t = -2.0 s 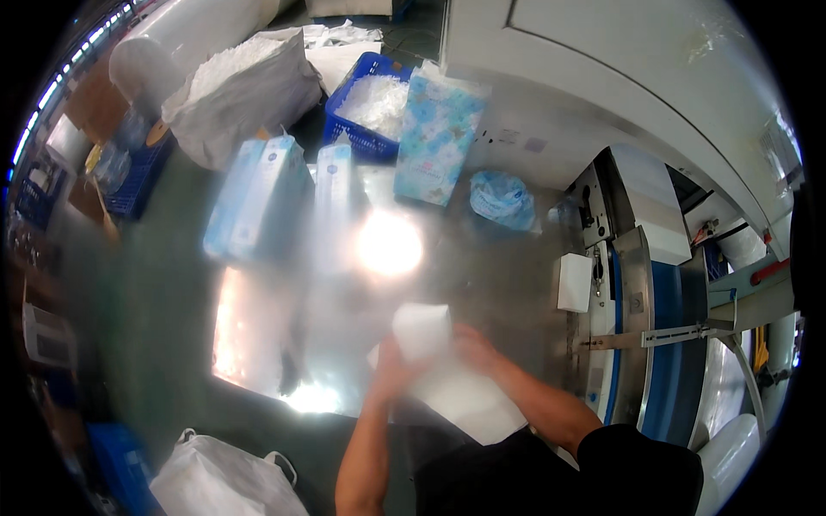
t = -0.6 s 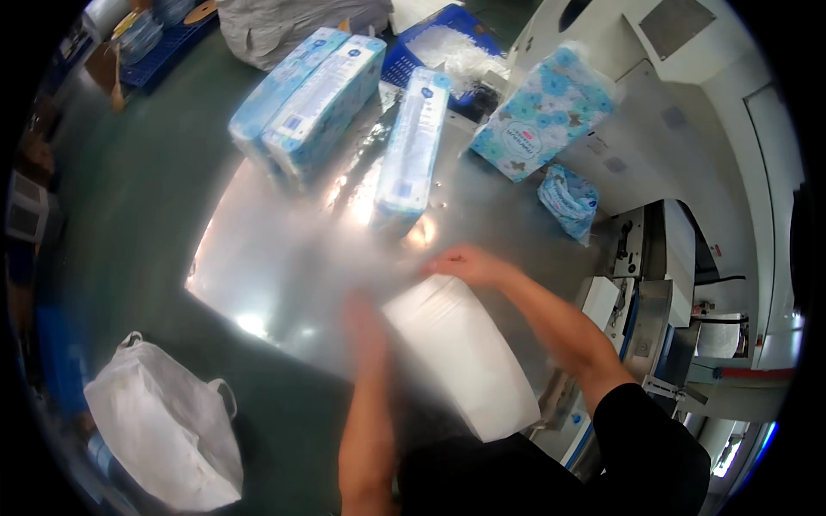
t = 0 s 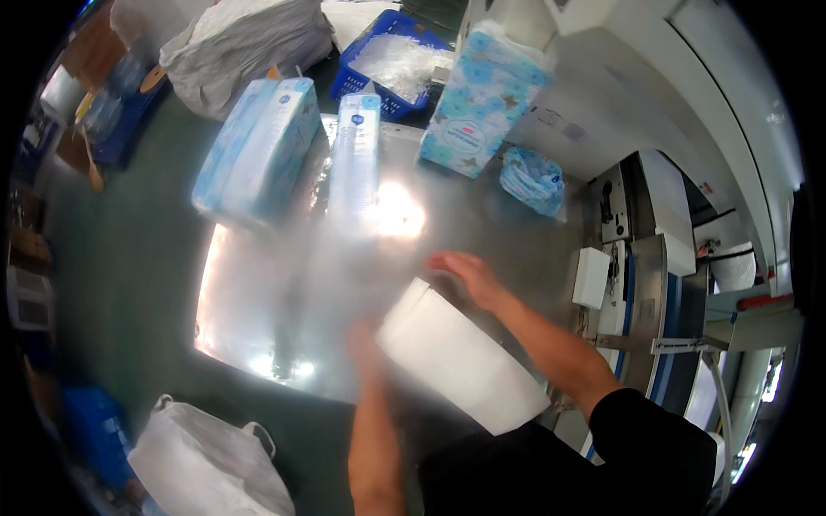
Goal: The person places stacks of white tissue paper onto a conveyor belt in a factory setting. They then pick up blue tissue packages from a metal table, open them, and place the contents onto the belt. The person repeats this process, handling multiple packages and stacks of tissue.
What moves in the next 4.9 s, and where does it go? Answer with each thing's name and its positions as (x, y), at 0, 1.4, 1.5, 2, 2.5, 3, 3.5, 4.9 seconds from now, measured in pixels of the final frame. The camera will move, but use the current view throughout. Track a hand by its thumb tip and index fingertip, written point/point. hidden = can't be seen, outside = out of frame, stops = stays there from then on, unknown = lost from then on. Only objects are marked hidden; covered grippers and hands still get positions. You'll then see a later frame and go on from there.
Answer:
long white tissue stack: (461, 357) (450, 358) (449, 352) (505, 389) (486, 383) (439, 374) (452, 368) (448, 356)
left hand: (363, 319)/(376, 322) (366, 351)/(362, 337) (358, 341)/(361, 323) (455, 354)/(448, 319) (440, 359)/(416, 334) (406, 318)/(395, 292) (396, 314)/(383, 299) (373, 315)/(366, 297)
right hand: (449, 258)/(434, 259) (489, 407)/(511, 384) (497, 403)/(516, 378) (551, 411)/(547, 397) (541, 399)/(535, 388) (488, 416)/(483, 409) (439, 320)/(423, 303) (515, 397)/(521, 384)

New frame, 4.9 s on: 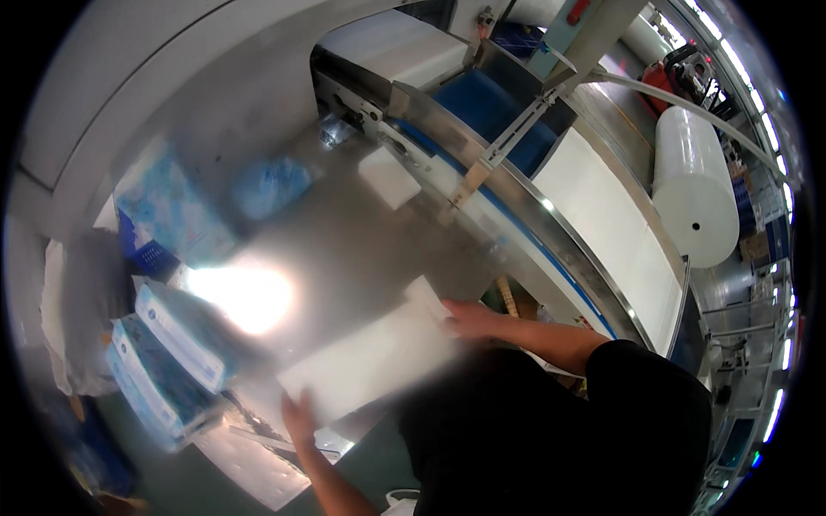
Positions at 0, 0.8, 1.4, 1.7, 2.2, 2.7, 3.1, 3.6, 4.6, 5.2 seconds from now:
long white tissue stack: (372, 357) (366, 357) (365, 343) (358, 341) (359, 340) (383, 351) (383, 353) (373, 355) stops
left hand: (304, 392)/(293, 384) (315, 384)/(303, 386) (332, 406)/(293, 389) (331, 400)/(309, 385) (321, 388)/(305, 377) (322, 381)/(308, 375) (321, 380)/(304, 373) (321, 385)/(293, 378) (323, 386)/(310, 381) (323, 381)/(301, 382)
right hand: (450, 322)/(446, 306) (416, 339)/(419, 322) (430, 325)/(427, 295) (419, 327)/(414, 305) (422, 334)/(415, 316) (440, 329)/(446, 327) (452, 326)/(444, 316) (465, 284)/(466, 273) (290, 360)/(273, 366) (300, 362)/(302, 363)

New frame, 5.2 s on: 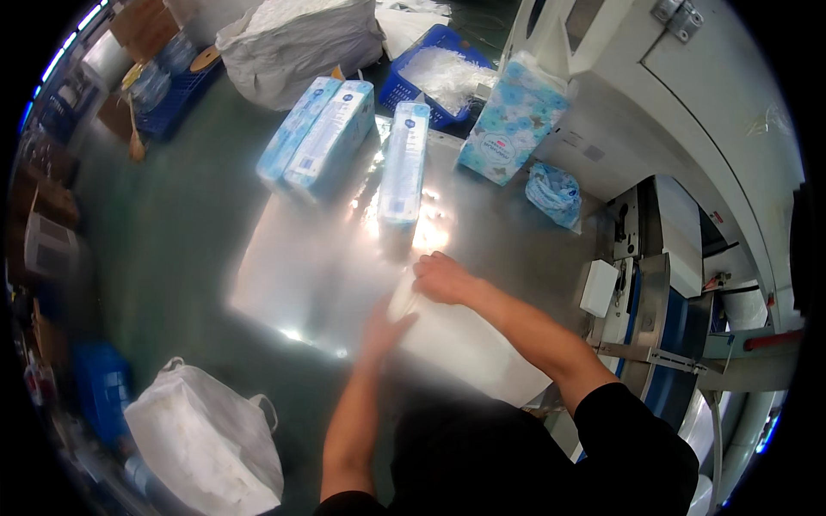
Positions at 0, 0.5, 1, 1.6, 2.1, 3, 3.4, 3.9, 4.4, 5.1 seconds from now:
long white tissue stack: (466, 348) (470, 349) (466, 349) (471, 342) (471, 348) (461, 345) (528, 362) (616, 515) (588, 504) outside
square white tissue sheet: (404, 294) (424, 276) (457, 221) stops
small folded white tissue: hidden hidden (404, 291) (543, 257) stops
left hand: (415, 317)/(396, 295) (417, 320)/(395, 290) (417, 322)/(394, 288) (402, 307)/(390, 300) (393, 313)/(382, 307) (381, 334)/(382, 322) (449, 329)/(456, 313) (633, 482)/(655, 450) (606, 492)/(615, 485) (611, 504)/(618, 505)
right hand: (426, 289)/(424, 291) (458, 233)/(457, 227) (433, 292)/(426, 276) (544, 311)/(545, 316) (532, 387)/(527, 383) (485, 389)/(501, 371) (530, 407)/(544, 395) outside outside/(540, 510) outside

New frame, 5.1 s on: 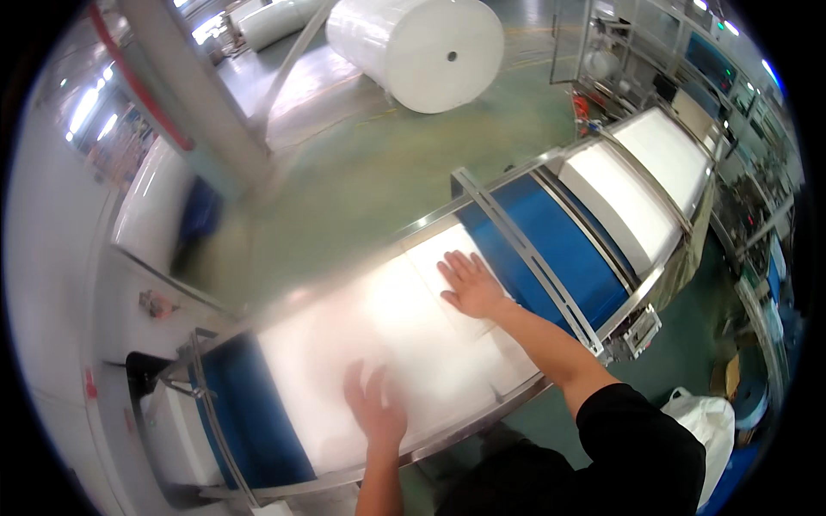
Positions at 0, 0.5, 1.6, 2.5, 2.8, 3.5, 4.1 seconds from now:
long white tissue stack: (471, 310) (472, 399) hidden hidden hidden hidden hidden
left hand: (389, 385)/(382, 370) outside outside outside outside outside outside
right hand: (447, 292)/(444, 263) (436, 435)/(419, 424) outside outside outside outside outside

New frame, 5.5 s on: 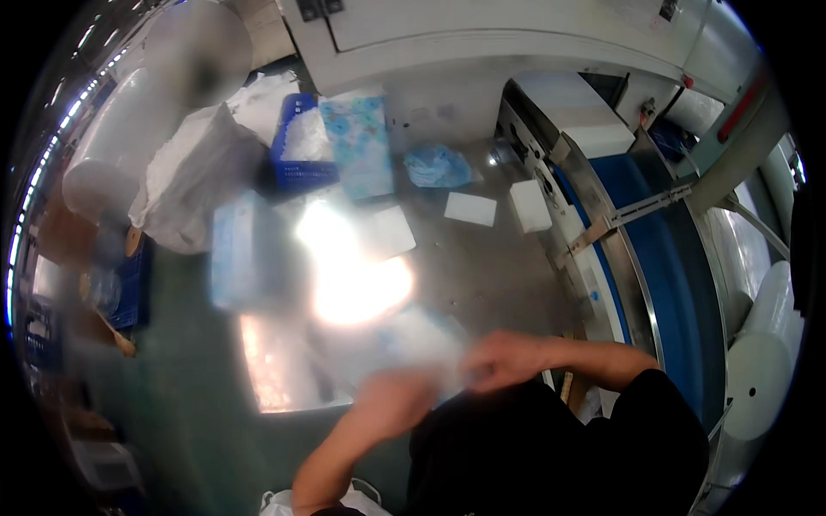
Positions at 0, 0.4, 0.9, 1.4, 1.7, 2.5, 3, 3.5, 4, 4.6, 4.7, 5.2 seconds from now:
blue floral tissue package: (416, 348) (444, 347) (465, 353) (475, 352) (473, 352) (473, 360) (456, 346) (383, 334) (334, 317) (344, 322) (344, 323) (333, 322)
long white tissue stack: hidden hidden (461, 367) (472, 367) (472, 355) (467, 377) (454, 345) (349, 327) hidden hidden hidden hidden
left hand: (433, 390)/(436, 375) (451, 399)/(448, 383) (461, 427)/(442, 424) (413, 397)/(398, 408) (417, 381)/(397, 373) (382, 367)/(378, 364) (383, 374)/(380, 365) (389, 361)/(341, 351) (307, 328)/(284, 332) (388, 369)/(382, 370) (386, 369)/(381, 372) (378, 370)/(367, 369)
right hand: (473, 388)/(466, 379) (482, 392)/(461, 376) (512, 407)/(516, 400) (528, 378)/(538, 370) (528, 377)/(527, 368) (543, 409)/(551, 403) (513, 326)/(511, 320) (429, 325)/(412, 293) (411, 329)/(410, 305) (405, 311)/(401, 302) (405, 314)/(398, 302) (393, 311)/(384, 305)

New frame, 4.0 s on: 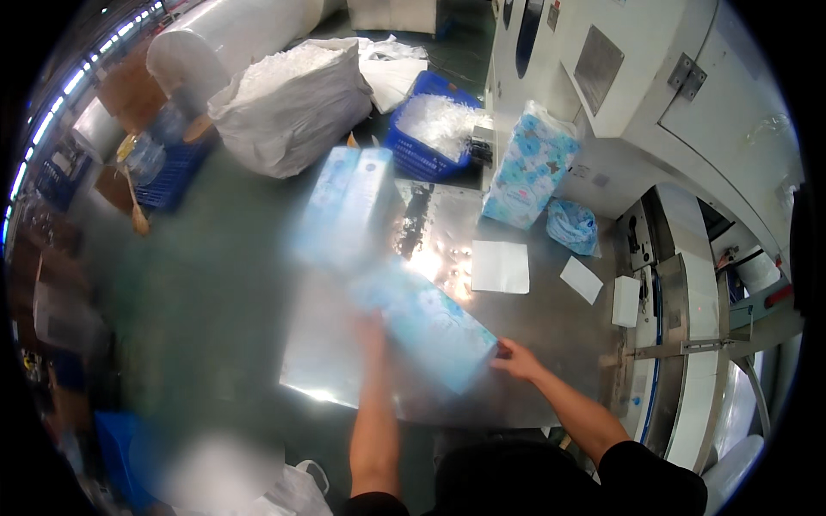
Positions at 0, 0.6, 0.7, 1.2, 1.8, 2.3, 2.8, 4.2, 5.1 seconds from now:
blue floral tissue package: (423, 322) (419, 325) (419, 327) (413, 324) (412, 321) (416, 321) (426, 345) (435, 343) (461, 360)
left hand: (386, 320)/(354, 311) (439, 387)/(430, 385) (437, 386)/(428, 385) (433, 386)/(420, 379) (428, 383)/(416, 376) (428, 382)/(411, 372) (449, 390)/(434, 387) (462, 360)/(452, 357) (467, 363)/(455, 357)
right hand: (490, 364)/(494, 339) (483, 340)/(481, 329) (481, 342)/(476, 328) (475, 337)/(469, 328) (476, 339)/(470, 330) (473, 337)/(471, 332) (472, 364)/(481, 351) (485, 393)/(483, 395) (521, 405)/(516, 411)

